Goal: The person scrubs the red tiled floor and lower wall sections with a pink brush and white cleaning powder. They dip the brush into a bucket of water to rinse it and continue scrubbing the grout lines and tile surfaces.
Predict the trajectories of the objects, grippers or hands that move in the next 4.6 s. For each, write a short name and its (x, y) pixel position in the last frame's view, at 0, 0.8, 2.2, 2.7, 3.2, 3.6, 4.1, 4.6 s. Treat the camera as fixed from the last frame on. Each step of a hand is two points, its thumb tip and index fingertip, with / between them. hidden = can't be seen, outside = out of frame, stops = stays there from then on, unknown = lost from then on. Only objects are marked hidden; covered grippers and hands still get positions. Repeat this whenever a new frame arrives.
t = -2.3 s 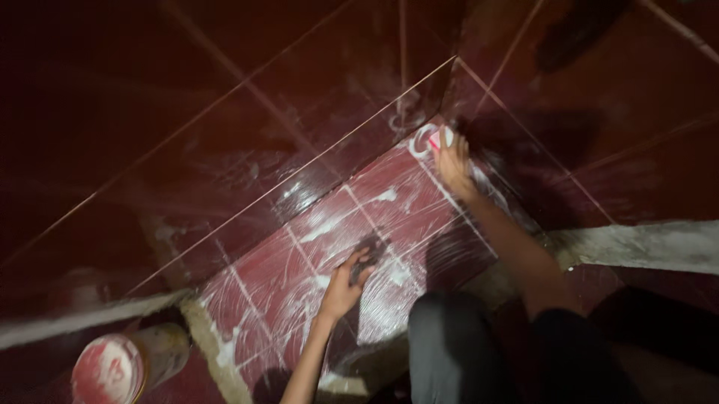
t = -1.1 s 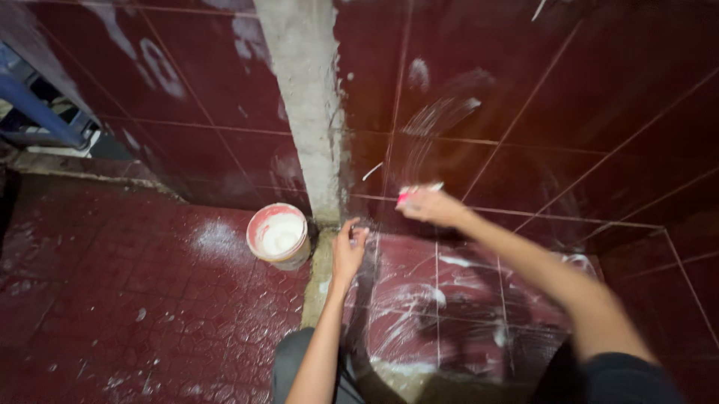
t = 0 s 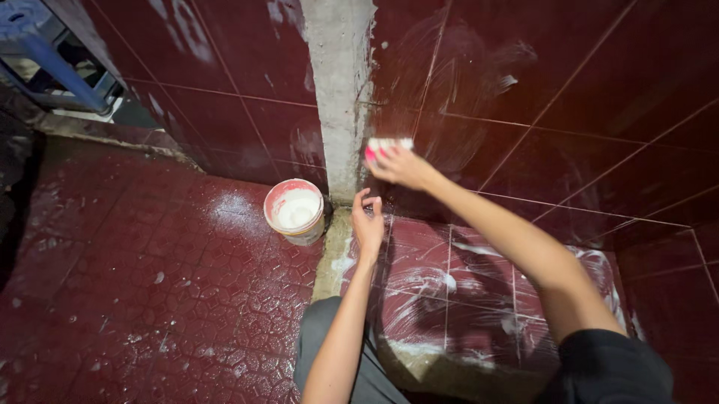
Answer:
pink scrub brush with white bristles: (388, 149) (394, 131) (613, 93) (528, 189) (501, 159) (682, 142) (675, 166) (572, 214)
left hand: (378, 202)/(368, 191) (326, 61)/outside (362, 67)/outside (359, 33)/outside (354, 22)/outside (382, 44)/outside (355, 28)/outside (521, 169)/(491, 123)
right hand: (386, 160)/(369, 155) (394, 145)/(370, 138) (582, 110)/(577, 103) (518, 201)/(507, 183) (492, 166)/(470, 164) (658, 138)/(688, 145) (648, 165)/(691, 159) (575, 210)/(598, 195)

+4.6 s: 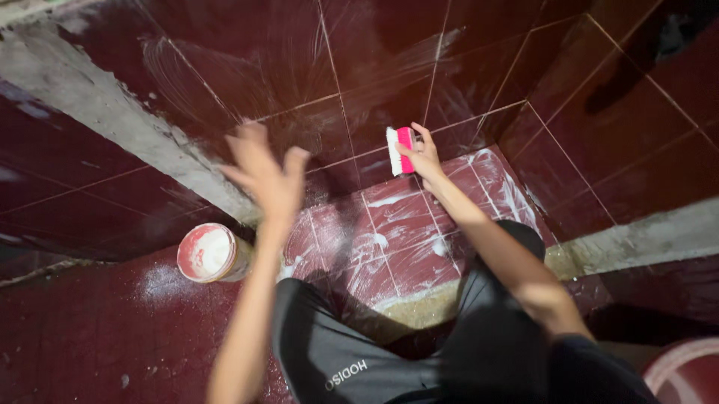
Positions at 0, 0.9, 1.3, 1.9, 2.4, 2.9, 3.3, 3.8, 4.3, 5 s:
pink scrub brush with white bristles: (401, 150) (463, 188) (457, 199) (615, 291) (589, 271) (603, 300) (620, 318) (627, 325) (631, 326) (640, 318)
heart-shaped white water dipper: hidden outside outside outside outside outside (702, 306) outside outside outside
left hand: (302, 151)/(252, 128) (456, 207)/(446, 185) (444, 202)/(446, 195) (603, 280)/(607, 272) (581, 260)/(583, 259) (599, 290)/(589, 280) (613, 309)/(592, 294) (619, 315)/(602, 302) (626, 321)/(615, 303) (622, 327)/(623, 293)
right hand: (398, 147)/(412, 125) (471, 199)/(481, 175) (498, 217)/(523, 182) outside outside outside outside outside outside outside

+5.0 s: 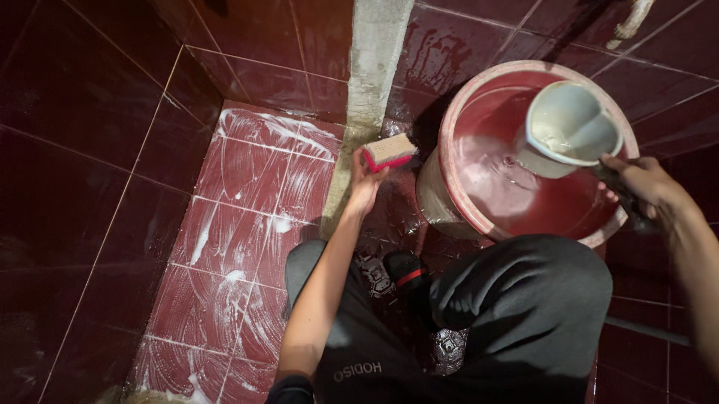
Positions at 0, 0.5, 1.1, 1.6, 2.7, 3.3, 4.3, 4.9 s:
pink scrub brush with white bristles: (389, 153) (350, 159) (69, 293) outside outside outside outside outside
heart-shaped white water dipper: (571, 127) (535, 139) hidden hidden hidden hidden hidden hidden
left hand: (387, 170)/(369, 145) (349, 179)/(325, 155) (93, 314)/(37, 312) outside outside outside outside outside
right hand: (602, 153)/(599, 178) (556, 134)/(590, 115) outside outside outside outside outside outside

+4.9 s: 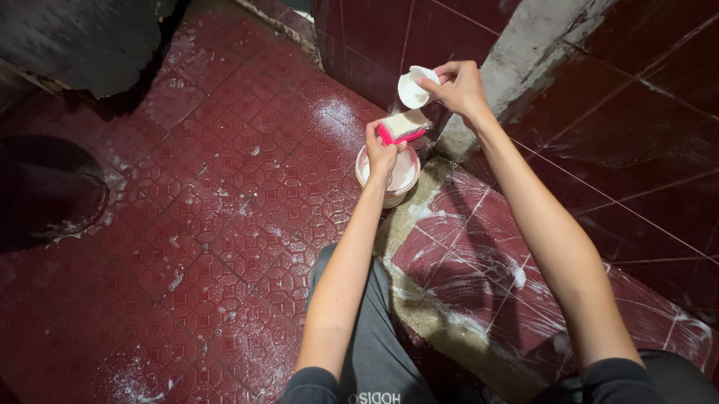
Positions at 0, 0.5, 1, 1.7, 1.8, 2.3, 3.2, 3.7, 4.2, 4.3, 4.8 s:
pink scrub brush with white bristles: (403, 127) (403, 128) (381, 118) (491, 172) (506, 184) (574, 222) outside outside (713, 221) outside outside
small white powder scoop: (417, 88) (431, 92) (409, 153) (382, 178) stops
left hand: (404, 144)/(385, 122) (406, 144)/(385, 124) (388, 136)/(365, 115) (483, 191)/(474, 160) (498, 204)/(490, 172) (555, 239)/(555, 204) (549, 240)/(544, 223) (526, 230)/(525, 220) (523, 226)/(524, 215) (515, 213)/(517, 204) (520, 201)/(526, 188)
right hand: (421, 83)/(437, 78) (435, 84)/(451, 83) (417, 143)/(428, 141) (520, 212)/(514, 170) (538, 228)/(535, 183) (583, 272)/(608, 242) outside outside (710, 222)/(713, 220) outside outside

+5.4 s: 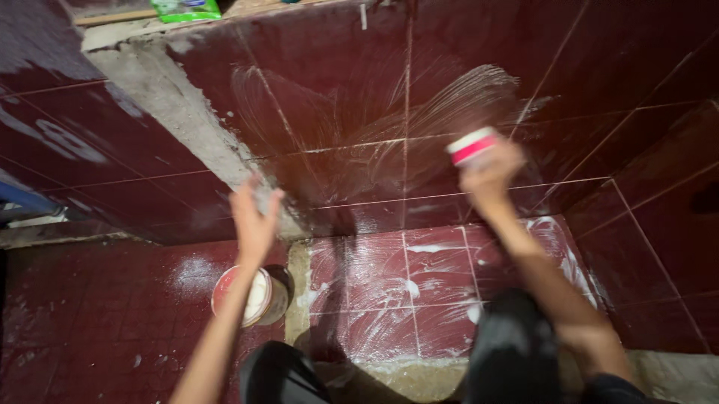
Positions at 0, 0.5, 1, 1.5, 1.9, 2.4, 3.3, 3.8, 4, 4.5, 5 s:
pink scrub brush with white bristles: (473, 148) (379, 123) (443, 63) (348, 75) (292, 214) (288, 226) (290, 134) (447, 135) (298, 168) (493, 74) (565, 57)
left hand: (281, 193)/(257, 176) (282, 167)/(201, 120) (263, 163)/(195, 112) (199, 141)/(125, 97) (168, 154)/(145, 107) (157, 154)/(141, 106) (169, 147)/(144, 100) (224, 147)/(153, 103) (231, 145)/(160, 106) (230, 138)/(160, 92) (230, 138)/(163, 92)
right hand: (474, 157)/(481, 145) (362, 140)/(383, 124) (418, 74)/(453, 58) (332, 87)/(337, 70) (283, 221)/(257, 229) (289, 240)/(262, 243) (282, 153)/(281, 149) (425, 138)/(446, 131) (294, 180)/(288, 174) (442, 89)/(468, 76) (544, 59)/(580, 49)

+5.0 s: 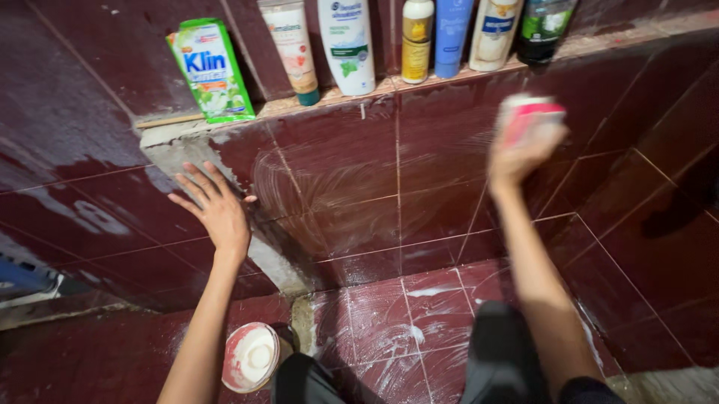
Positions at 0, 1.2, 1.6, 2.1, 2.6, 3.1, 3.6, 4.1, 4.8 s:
pink scrub brush with white bristles: (532, 113) (555, 179) (429, 221) (396, 245) (443, 312) (433, 285) (451, 306) (454, 252) (409, 239)
left hand: (258, 197)/(205, 164) (275, 191)/(210, 166) (299, 218)/(251, 196) (354, 285)/(344, 270) (357, 292)/(348, 277) (368, 298)/(359, 280) (379, 299)/(368, 283) (350, 299)/(336, 288) (336, 308)/(320, 298)
right hand: (517, 116)/(543, 107) (530, 176)/(550, 176) (421, 229)/(427, 228) (398, 250)/(405, 237) (432, 309)/(445, 301) (429, 280)/(436, 274) (436, 309)/(441, 304) (461, 257)/(462, 256) (405, 245)/(403, 238)

